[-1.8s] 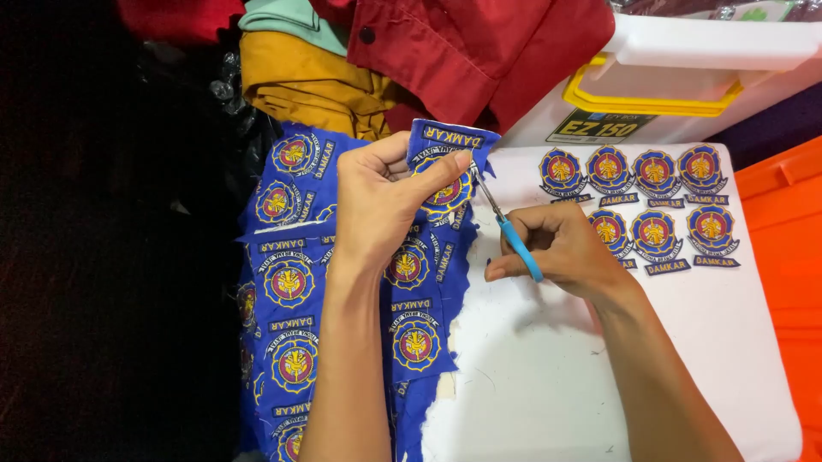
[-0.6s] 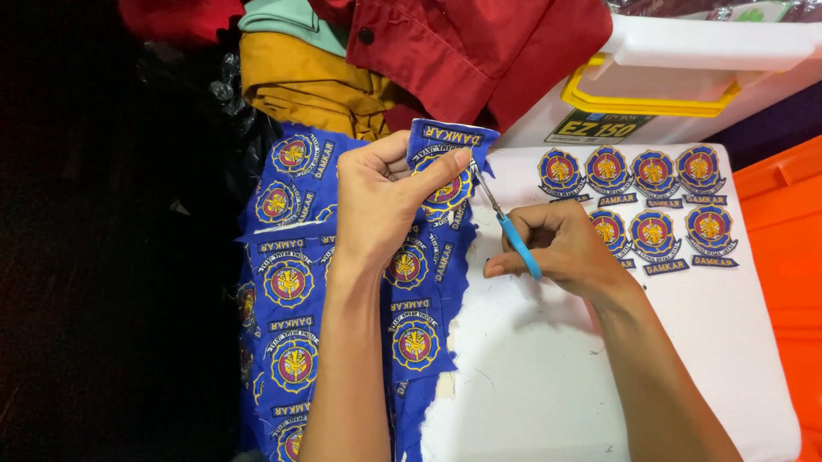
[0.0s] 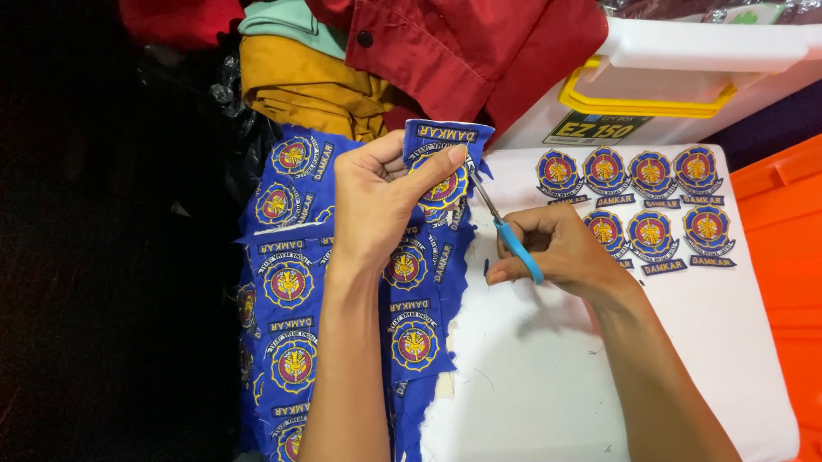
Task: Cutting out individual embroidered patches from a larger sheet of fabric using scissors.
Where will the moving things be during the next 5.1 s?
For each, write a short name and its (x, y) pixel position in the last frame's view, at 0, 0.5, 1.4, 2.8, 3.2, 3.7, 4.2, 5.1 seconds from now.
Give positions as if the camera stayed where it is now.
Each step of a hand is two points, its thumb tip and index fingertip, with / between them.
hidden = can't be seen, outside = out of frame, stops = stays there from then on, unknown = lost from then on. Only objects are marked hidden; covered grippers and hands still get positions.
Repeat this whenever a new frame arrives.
blue-handled scissors: (502, 227) (569, 175) (585, 171) (509, 214) stops
blue fabric piece with one DAMKAR patch: (443, 164) (459, 171) (489, 191) (457, 166) (458, 168) stops
left hand: (466, 153)/(456, 142) (486, 160)/(474, 146) (511, 182)/(498, 162) (480, 155)/(459, 142) (478, 154)/(461, 142) (480, 158)/(461, 145) (477, 161)/(460, 148) (478, 165)/(461, 150)
right hand: (486, 280)/(515, 271) (512, 200)/(522, 198) (520, 195)/(534, 187) (477, 267)/(499, 254) (483, 263)/(515, 252) (482, 268)/(515, 255) stops

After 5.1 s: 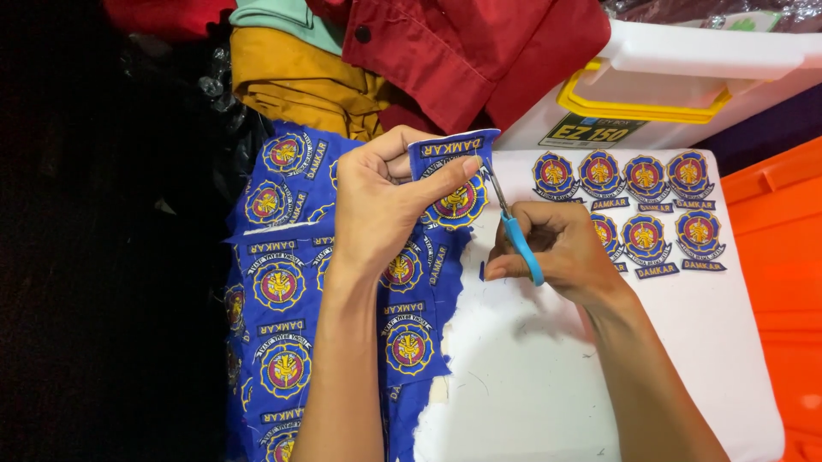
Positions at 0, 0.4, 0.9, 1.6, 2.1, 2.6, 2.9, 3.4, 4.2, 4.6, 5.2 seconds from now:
blue-handled scissors: (507, 218) (511, 215) (520, 211) (519, 214) (519, 218) (518, 218) (517, 216) (518, 213) (527, 202) (528, 201) (511, 217)
blue fabric piece with one DAMKAR patch: (453, 176) (459, 171) (466, 165) (463, 165) (463, 172) (464, 172) (464, 171) (467, 168) (480, 159) (482, 159) (460, 176)
left hand: (476, 168)/(459, 152) (480, 163)/(465, 144) (494, 160)/(484, 141) (484, 162)/(476, 147) (487, 167)/(480, 150) (485, 169)/(478, 152) (486, 167)/(479, 151) (492, 163)/(483, 148) (490, 182)/(475, 163) (504, 211)/(487, 181) (470, 139)/(473, 136)
right hand: (480, 274)/(514, 265) (482, 270)/(517, 260) (494, 259)/(525, 258) (496, 265)/(528, 261) (493, 270)/(526, 266) (490, 270)/(524, 263) (490, 269)/(524, 262) (495, 263)/(527, 259) (501, 251)/(537, 249) (502, 249)/(537, 248) (488, 267)/(527, 265)

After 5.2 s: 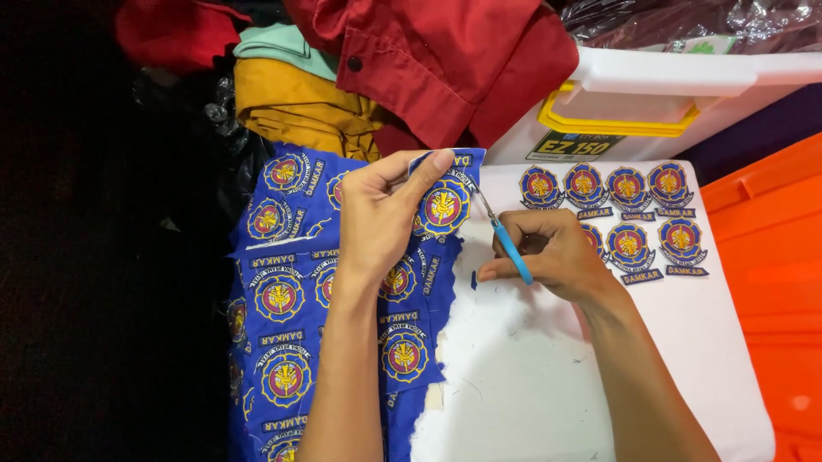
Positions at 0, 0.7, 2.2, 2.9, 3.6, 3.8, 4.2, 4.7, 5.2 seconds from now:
blue-handled scissors: (497, 227) (507, 218) (506, 219) (505, 217) (510, 218) (514, 213) (510, 211) (496, 212) (514, 219)
blue fabric piece with one DAMKAR patch: (446, 190) (458, 178) (456, 180) (457, 181) (461, 176) (465, 171) (463, 164) (445, 165) (471, 174)
left hand: (453, 156)/(456, 153) (461, 156)/(425, 119) (408, 144)/(404, 97) (438, 152)/(405, 107) (477, 171)/(465, 158) (479, 186)/(459, 191) (464, 186)/(459, 180) (449, 173)/(444, 170) (486, 172)/(480, 177)
right hand: (477, 275)/(514, 273) (486, 265)/(520, 263) (487, 266)/(519, 263) (488, 267)/(519, 261) (489, 267)/(523, 265) (493, 260)/(528, 261) (485, 254)/(522, 259) (473, 257)/(508, 259) (488, 264)/(506, 257)

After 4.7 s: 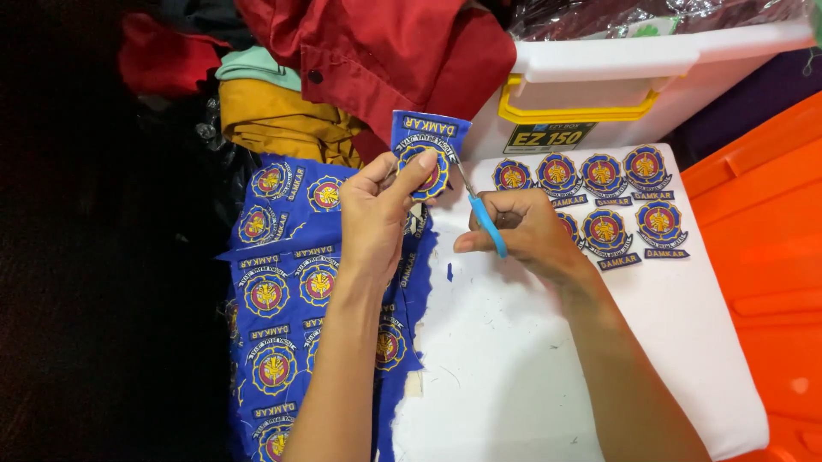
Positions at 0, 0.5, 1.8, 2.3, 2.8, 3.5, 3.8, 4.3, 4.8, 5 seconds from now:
blue-handled scissors: (475, 200) (493, 206) (490, 208) (486, 210) (485, 211) (480, 214) stops
blue fabric piece with one DAMKAR patch: (426, 154) (450, 161) (447, 162) (442, 173) (441, 172) (437, 186) (435, 186) (432, 192) (436, 184) (435, 184)
left hand: (430, 162)/(425, 159) (464, 159)/(458, 164) (456, 161)/(448, 156) (434, 145)/(438, 140) (427, 142)/(436, 141) (448, 164)/(440, 157) (447, 165)/(439, 151) (443, 175)/(435, 159) (456, 182)/(452, 167) (446, 186)/(441, 173)
right hand: (453, 243)/(488, 246) (467, 250)/(485, 244) (465, 254)/(490, 249) (462, 256)/(487, 251) (460, 257)/(491, 253) (458, 264)/(490, 255) (458, 265)/(486, 256) (461, 275)/(486, 263) (461, 266)/(490, 257) (461, 265)/(489, 258)

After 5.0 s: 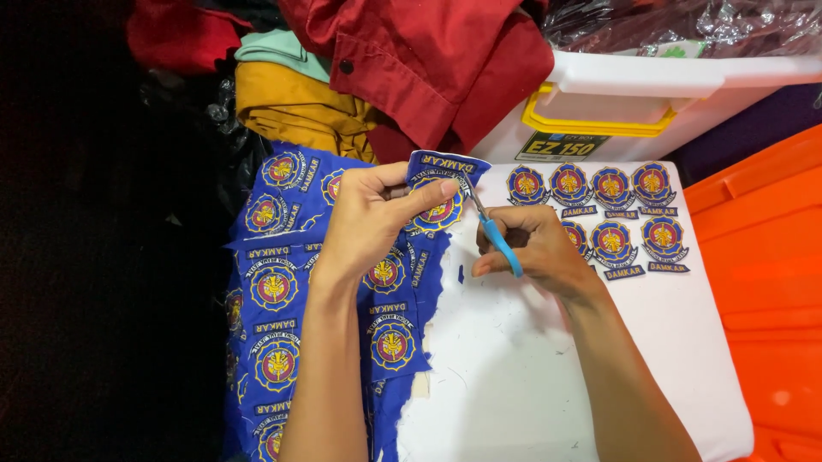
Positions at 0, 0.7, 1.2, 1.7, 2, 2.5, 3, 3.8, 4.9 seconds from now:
blue fabric piece with one DAMKAR patch: (443, 190) (441, 190) (443, 187) (454, 183) (453, 181) (452, 173) stops
left hand: (453, 191)/(449, 179) (450, 197)/(444, 188) (458, 194)/(451, 186) (466, 203)/(451, 181) (451, 205)/(438, 203) (464, 187)/(446, 200) (470, 181)/(450, 201) (466, 187)/(446, 204) (477, 198)/(468, 198)

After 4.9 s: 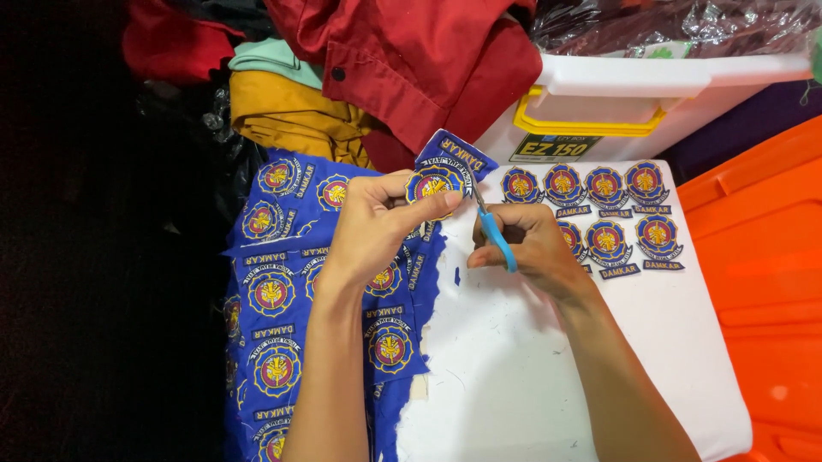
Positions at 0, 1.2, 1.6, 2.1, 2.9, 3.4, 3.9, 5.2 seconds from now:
blue-handled scissors: (484, 216) (481, 216) (481, 216) (483, 217) (482, 219) (481, 220) (486, 236) (467, 221)
blue fabric piece with one DAMKAR patch: (446, 173) (446, 180) (444, 181) (447, 183) (444, 188) (443, 189) (422, 175) (428, 160)
left hand: (468, 201)/(459, 201) (471, 209)/(461, 210) (468, 210)/(459, 210) (468, 185)/(456, 198) (457, 194)/(445, 207) (458, 195)/(442, 210) (442, 178)/(432, 186) (447, 190)/(435, 163)
right hand: (465, 260)/(493, 257) (462, 265)/(488, 259) (462, 265)/(490, 260) (462, 264)/(495, 260) (461, 269)/(492, 262) (461, 267)/(494, 262) (480, 295)/(486, 277) (443, 261)/(463, 255)

